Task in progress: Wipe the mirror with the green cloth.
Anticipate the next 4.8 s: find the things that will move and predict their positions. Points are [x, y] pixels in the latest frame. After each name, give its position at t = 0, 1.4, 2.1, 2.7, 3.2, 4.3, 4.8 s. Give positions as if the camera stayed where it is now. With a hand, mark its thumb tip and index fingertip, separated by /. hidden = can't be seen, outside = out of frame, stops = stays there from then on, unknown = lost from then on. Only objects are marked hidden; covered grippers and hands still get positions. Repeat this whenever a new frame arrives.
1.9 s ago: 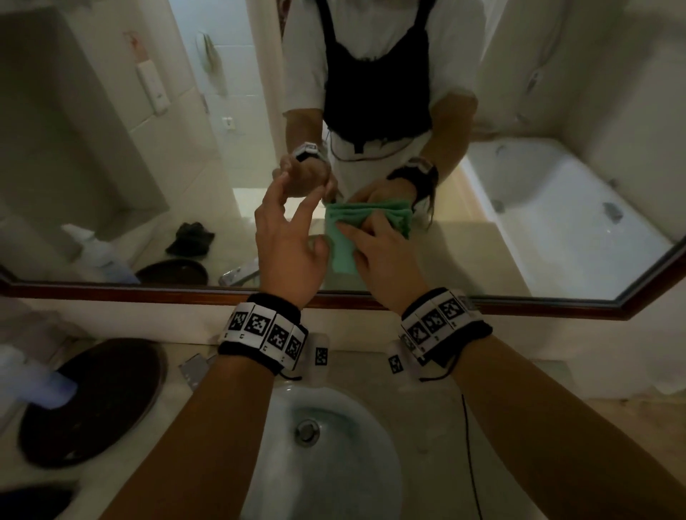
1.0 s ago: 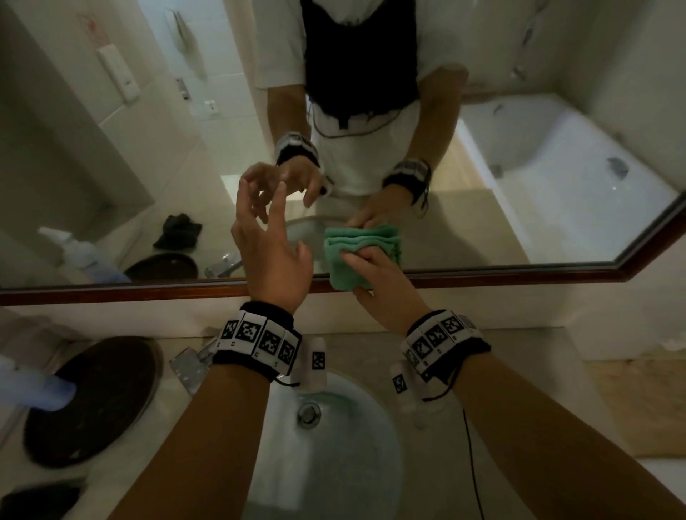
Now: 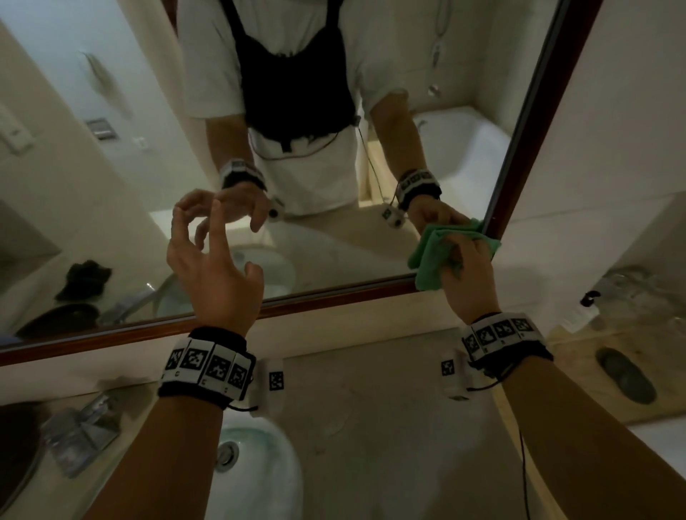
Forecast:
green cloth: [448, 251] [391, 181] [250, 234] [448, 233] [274, 187] outside outside
left hand: [249, 263]/[217, 206] [236, 272]/[205, 219] [184, 268]/[159, 221] [222, 266]/[181, 219] [206, 258]/[182, 215] [107, 11]/outside outside
right hand: [443, 263]/[445, 240] [383, 204]/[394, 155] [253, 260]/[231, 222] [444, 236]/[446, 226] [272, 220]/[251, 178] outside outside

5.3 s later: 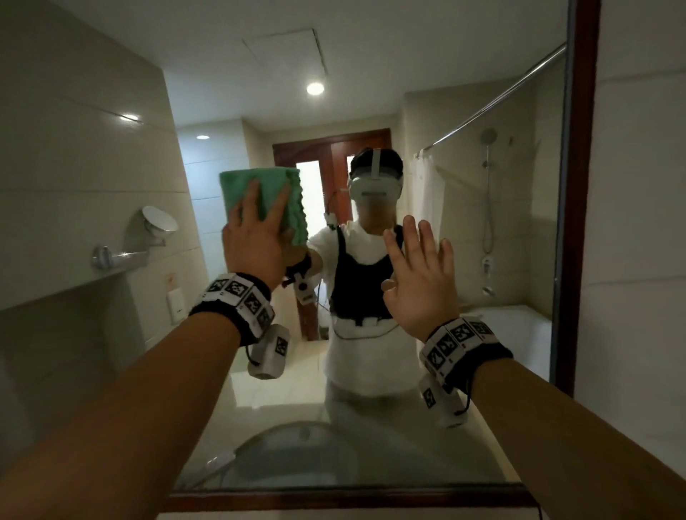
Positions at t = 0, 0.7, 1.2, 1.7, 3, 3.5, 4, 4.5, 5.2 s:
green cloth: [263, 206] [244, 221] [131, 219] [117, 192] [153, 208] outside outside [77, 211] outside
left hand: [289, 234]/[282, 187] [269, 262]/[268, 203] [161, 247]/[148, 200] [151, 221]/[138, 172] [178, 249]/[172, 198] [38, 254]/[10, 208] [35, 244]/[5, 202] [102, 247]/[93, 202] [20, 273]/outside
right hand: [390, 284]/[392, 232] [349, 271]/[356, 221] [250, 283]/[272, 220] [236, 248]/[258, 195] [203, 249]/[206, 191] [130, 272]/[134, 214] [127, 275]/[133, 216] [130, 276]/[140, 217] [82, 282]/[68, 220]

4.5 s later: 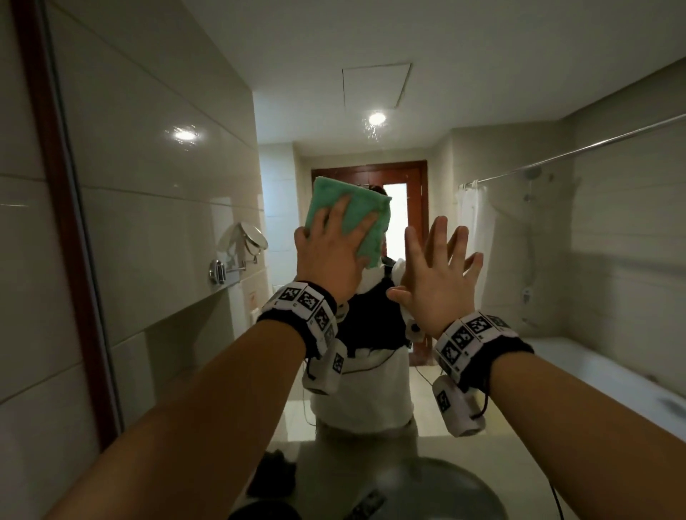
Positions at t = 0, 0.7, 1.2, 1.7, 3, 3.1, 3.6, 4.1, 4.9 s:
green cloth: [347, 218] [238, 251] [159, 251] [112, 259] [151, 177] [177, 167] [402, 157] [301, 173] [375, 251]
left hand: [365, 257]/[370, 209] [264, 281]/[261, 228] [186, 278]/[173, 232] [142, 284]/[129, 241] [183, 204]/[166, 157] [206, 195]/[193, 145] [417, 201]/[435, 147] [331, 204]/[321, 151] [390, 279]/[401, 234]
right hand: [385, 288]/[415, 226] [342, 293]/[349, 226] [304, 314]/[314, 247] [303, 315]/[314, 248] [355, 252]/[376, 202] [357, 256]/[375, 206] [419, 246]/[446, 189] [424, 245]/[448, 191] [463, 305]/[478, 256]

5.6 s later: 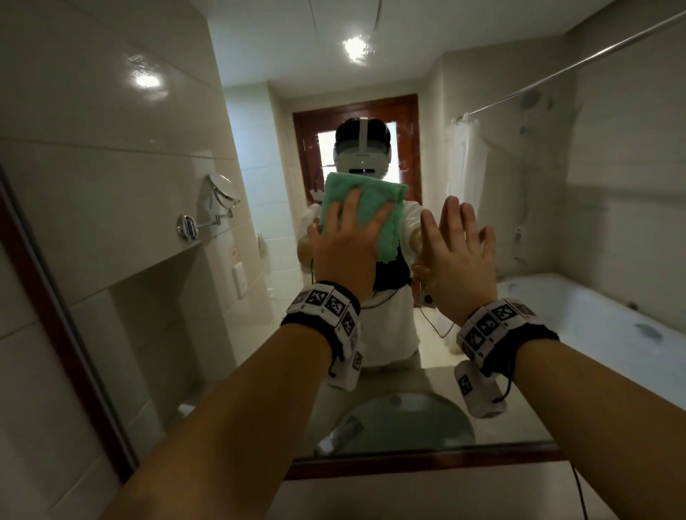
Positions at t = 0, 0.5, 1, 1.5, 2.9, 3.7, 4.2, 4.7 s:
green cloth: [362, 214] [271, 224] [332, 232] [205, 241] [62, 262] [212, 224] [166, 259] [106, 309]
left hand: [379, 251]/[382, 203] [300, 251]/[283, 206] [347, 268]/[350, 224] [236, 278]/[217, 226] [93, 287]/[72, 243] [236, 259]/[233, 210] [194, 292]/[181, 247] [140, 333]/[116, 299]
right hand: [418, 265]/[430, 213] [414, 265]/[429, 213] [415, 269]/[430, 215] [294, 289]/[288, 230] [285, 293]/[292, 237] [288, 296]/[294, 239] [289, 293]/[295, 241] [281, 343]/[290, 294]

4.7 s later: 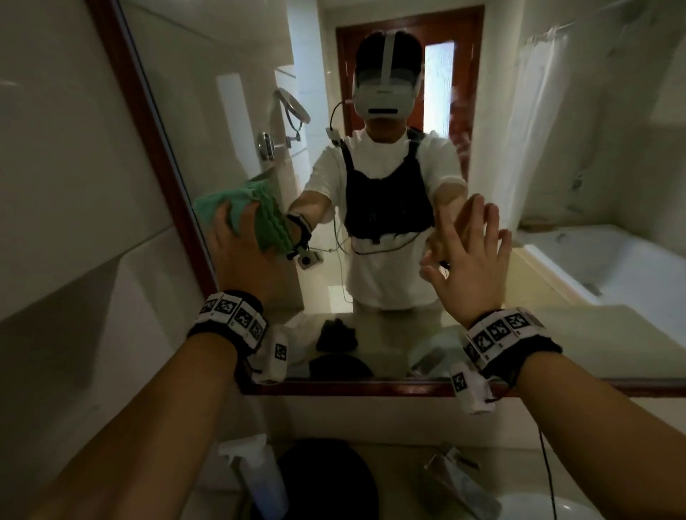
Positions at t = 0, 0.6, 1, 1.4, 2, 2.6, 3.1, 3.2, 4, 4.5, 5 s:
green cloth: [241, 218] [265, 233] [370, 228] [243, 227] [414, 216] [458, 225] [554, 222] [517, 221] [567, 238] [623, 268] [434, 282]
left hand: [274, 246]/[251, 207] [294, 259]/[278, 221] [381, 266]/[389, 221] [273, 254]/[243, 215] [437, 256]/[437, 208] [351, 240]/[350, 216] [349, 251]/[328, 209] [348, 252]/[329, 208] [372, 256]/[360, 219] [388, 261]/[371, 222] [380, 267]/[372, 226]
right hand: [427, 264]/[448, 209] [422, 268]/[447, 213] [422, 267]/[448, 216] [422, 268]/[447, 217] [454, 259]/[466, 220] [431, 250]/[449, 212] [517, 241]/[562, 192] [481, 241]/[511, 190] [533, 258]/[573, 207] [584, 284]/[632, 239] [413, 312]/[416, 267]

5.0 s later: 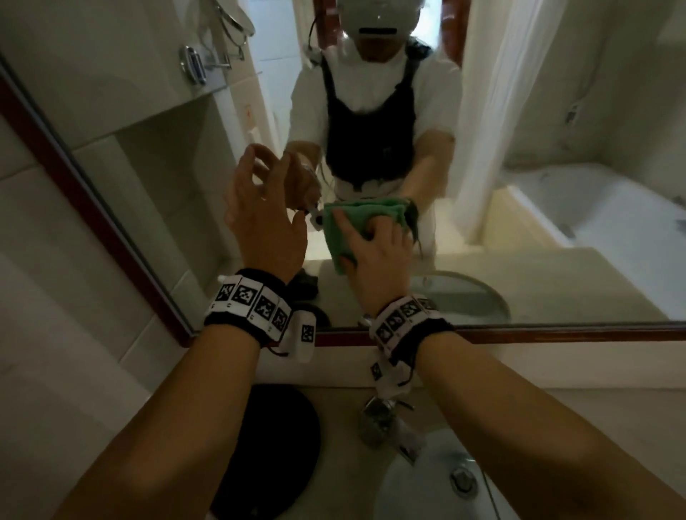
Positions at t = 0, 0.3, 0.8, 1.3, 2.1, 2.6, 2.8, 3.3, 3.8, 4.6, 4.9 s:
green cloth: [364, 228] [367, 224] [404, 226] [276, 242] [348, 234] [205, 242] [171, 249] [262, 260] [192, 281] [247, 305] [250, 294]
left hand: [300, 212]/[284, 162] [336, 240]/[339, 232] [398, 258]/[401, 223] [290, 261]/[263, 231] [358, 261]/[346, 225] [223, 259]/[194, 230] [191, 270]/[158, 242] [278, 283]/[260, 252] [211, 293]/[182, 275] [271, 319]/[245, 301] [269, 309]/[247, 289]
right hand: [342, 262]/[343, 211] [349, 254]/[349, 209] [425, 254]/[428, 208] [404, 258]/[424, 205] [402, 257]/[427, 205] [329, 271]/[345, 214] [324, 267]/[344, 215] [330, 269]/[347, 217] stops

